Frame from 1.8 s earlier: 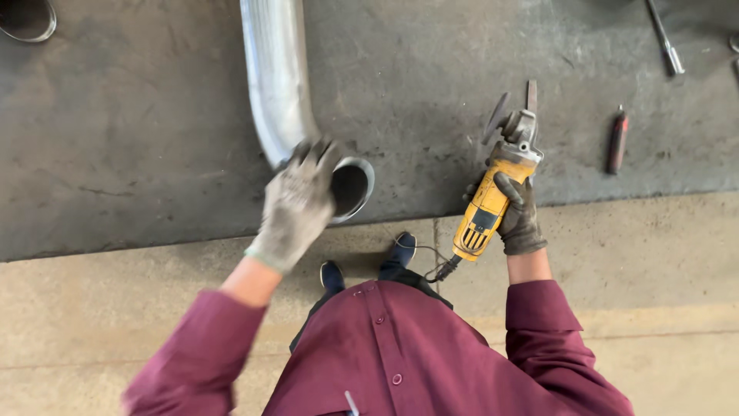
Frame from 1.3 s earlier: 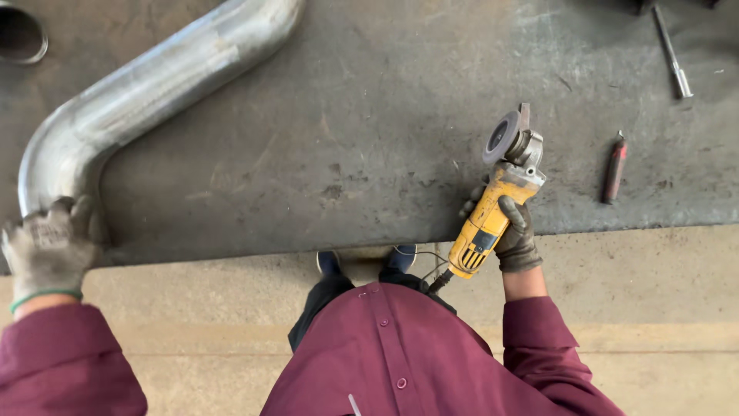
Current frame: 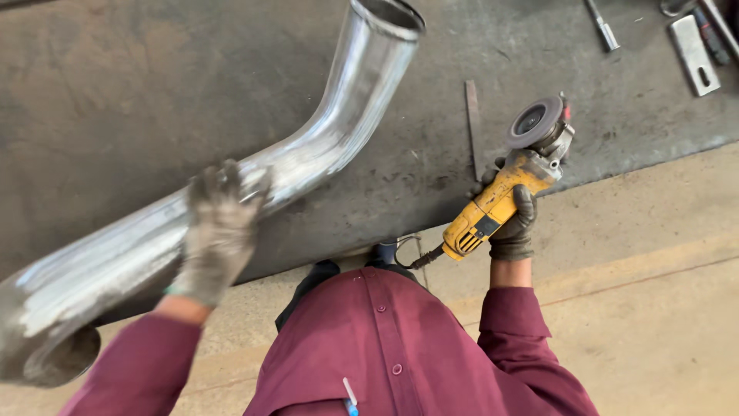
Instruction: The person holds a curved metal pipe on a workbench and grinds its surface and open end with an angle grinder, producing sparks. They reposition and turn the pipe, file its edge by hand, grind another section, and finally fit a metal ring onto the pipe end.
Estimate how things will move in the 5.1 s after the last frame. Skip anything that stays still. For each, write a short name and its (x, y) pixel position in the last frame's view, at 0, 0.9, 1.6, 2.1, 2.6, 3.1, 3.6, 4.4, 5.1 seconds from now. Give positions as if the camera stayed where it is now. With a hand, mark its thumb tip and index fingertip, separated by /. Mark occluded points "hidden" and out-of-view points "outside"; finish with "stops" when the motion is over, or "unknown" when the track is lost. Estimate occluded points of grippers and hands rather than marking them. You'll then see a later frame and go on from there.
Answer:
curved metal pipe: (167, 231) (178, 223) (195, 211) (163, 141) (167, 117) (183, 140) (197, 186) (195, 184) (220, 185)
yellow angle grinder: (510, 187) (496, 66) (458, 42) (528, 111) (588, 245) (590, 252) (523, 224) (502, 194) (509, 230)
left hand: (212, 204)/(257, 171) (229, 211)/(236, 160) (118, 288)/(111, 255) (8, 174)/outside (206, 96)/(76, 21) (374, 180)/(361, 81) (383, 214)/(363, 140) (386, 210)/(368, 142) (386, 213)/(360, 141)
right hand: (522, 190)/(500, 162) (500, 54)/(491, 11) (445, 24)/outside (535, 97)/(523, 68) (595, 242)/(598, 208) (584, 251)/(582, 217) (509, 265)/(528, 202) (484, 237)/(514, 172) (499, 272)/(517, 209)

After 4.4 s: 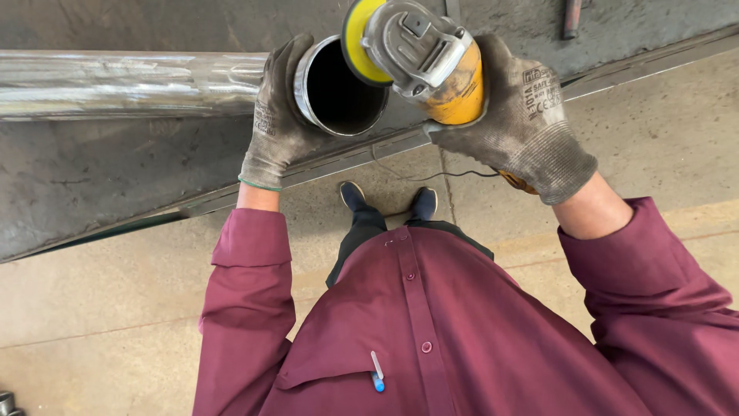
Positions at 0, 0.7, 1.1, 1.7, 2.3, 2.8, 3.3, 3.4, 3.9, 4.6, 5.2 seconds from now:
curved metal pipe: (127, 84) (159, 86) (149, 84) (150, 83) (152, 85) (158, 84) (156, 82) (159, 82) (156, 79) (161, 81) (154, 81)
yellow angle grinder: (445, 81) (474, 131) (411, 111) (417, 118) (430, 144) (461, 122) (449, 124) (455, 108) (425, 113) (475, 130) (443, 77)
right hand: (427, 136)/(457, 52) (453, 179)/(479, 106) (395, 167)/(408, 84) (401, 176)/(406, 87) (424, 198)/(441, 128) (457, 182)/(479, 105) (460, 183)/(475, 102) (461, 169)/(480, 86) (447, 177)/(460, 95) (447, 191)/(453, 120) (420, 144)/(435, 53)

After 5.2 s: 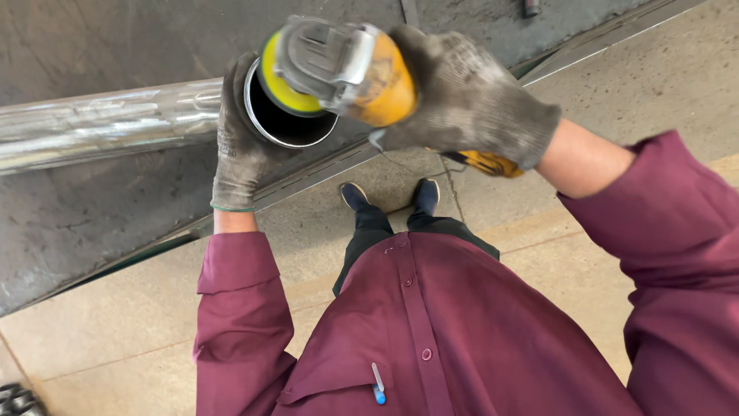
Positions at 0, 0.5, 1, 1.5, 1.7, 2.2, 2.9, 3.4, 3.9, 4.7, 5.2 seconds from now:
curved metal pipe: (110, 125) (109, 117) (83, 37) (88, 35) (88, 35) (88, 35) (88, 35) (230, 58) (90, 54) (213, 104) (224, 24)
yellow angle grinder: (372, 81) (422, 174) (557, 118) (599, 60) (598, 56) outside outside outside outside stops
left hand: (317, 134)/(248, 58) (309, 117)/(236, 34) (305, 53)/outside (496, 179)/(516, 153) (501, 197)/(511, 110) (530, 160)/(527, 93) (290, 173)/(246, 152) outside (349, 49)/outside (228, 139)/(166, 104) (196, 17)/(193, 7)
right hand: (385, 146)/(385, 51) (428, 215)/(414, 147) (545, 119)/(537, 84) (633, 52)/(577, 26) (647, 44)/(582, 20) (564, 35)/(571, 16) outside outside outside (356, 35)/(359, 25) (349, 40)/(329, 47)

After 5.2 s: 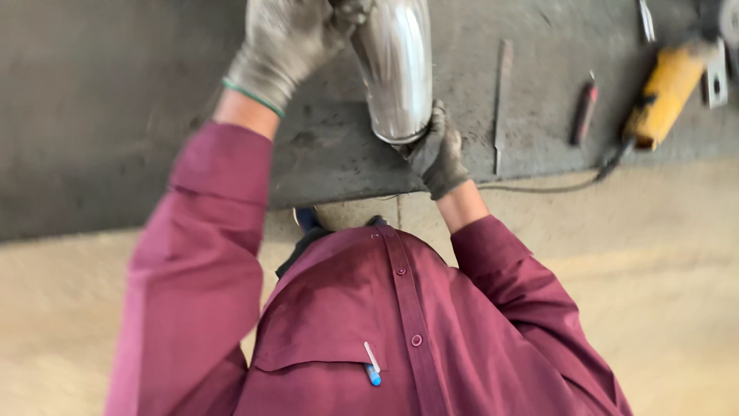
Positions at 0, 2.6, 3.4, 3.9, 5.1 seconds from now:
curved metal pipe: (395, 58) hidden hidden hidden (455, 193)
red-handled deburring tool: (584, 111) (428, 212) (424, 205) (429, 209) (479, 248)
right hand: (438, 100)/(411, 95) (417, 214)/(433, 216) (413, 208)/(397, 217) (426, 212)/(430, 211) (468, 243)/(447, 245)

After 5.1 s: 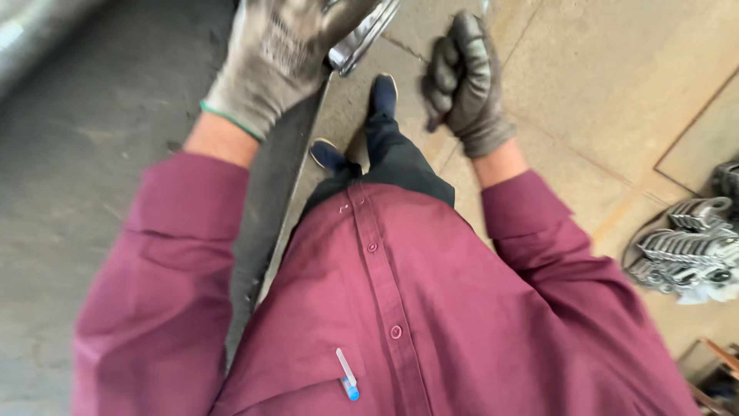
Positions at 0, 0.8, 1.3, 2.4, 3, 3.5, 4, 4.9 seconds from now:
curved metal pipe: (360, 35) outside (27, 256) outside outside (81, 343) (98, 326) hidden
red-handled deburring tool: (476, 23) outside hidden (188, 144) (130, 237) (72, 306) (70, 313) (182, 247)
left hand: (320, 52)/outside (222, 286)/(179, 296) (249, 359)/(250, 357) outside (228, 314)/(205, 312) (199, 412)/outside (220, 366)/(207, 368) unknown
right hand: (460, 30)/(443, 62) outside outside (74, 141)/(113, 122) (116, 224)/(137, 205) (69, 320)/(56, 289) (61, 319)/(39, 286) (190, 224)/(172, 210)

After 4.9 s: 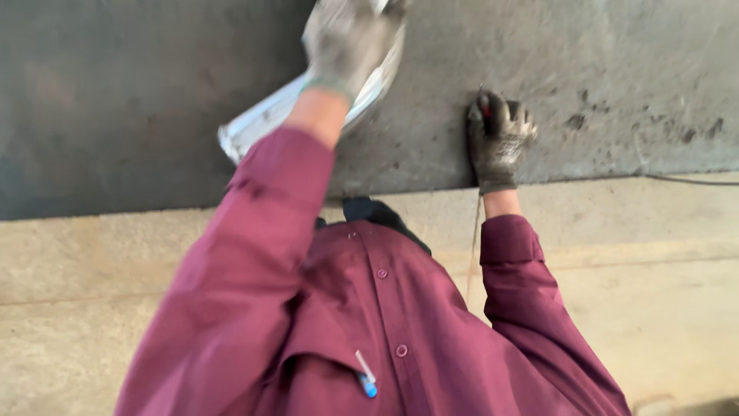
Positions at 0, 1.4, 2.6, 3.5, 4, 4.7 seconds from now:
curved metal pipe: hidden outside (341, 75) (344, 26) outside (331, 48)
red-handled deburring tool: (486, 112) outside hidden (440, 76) stops
right hand: (473, 108)/(487, 93) outside (468, 98)/(494, 74) (722, 161)/outside outside (603, 156)/(603, 146)

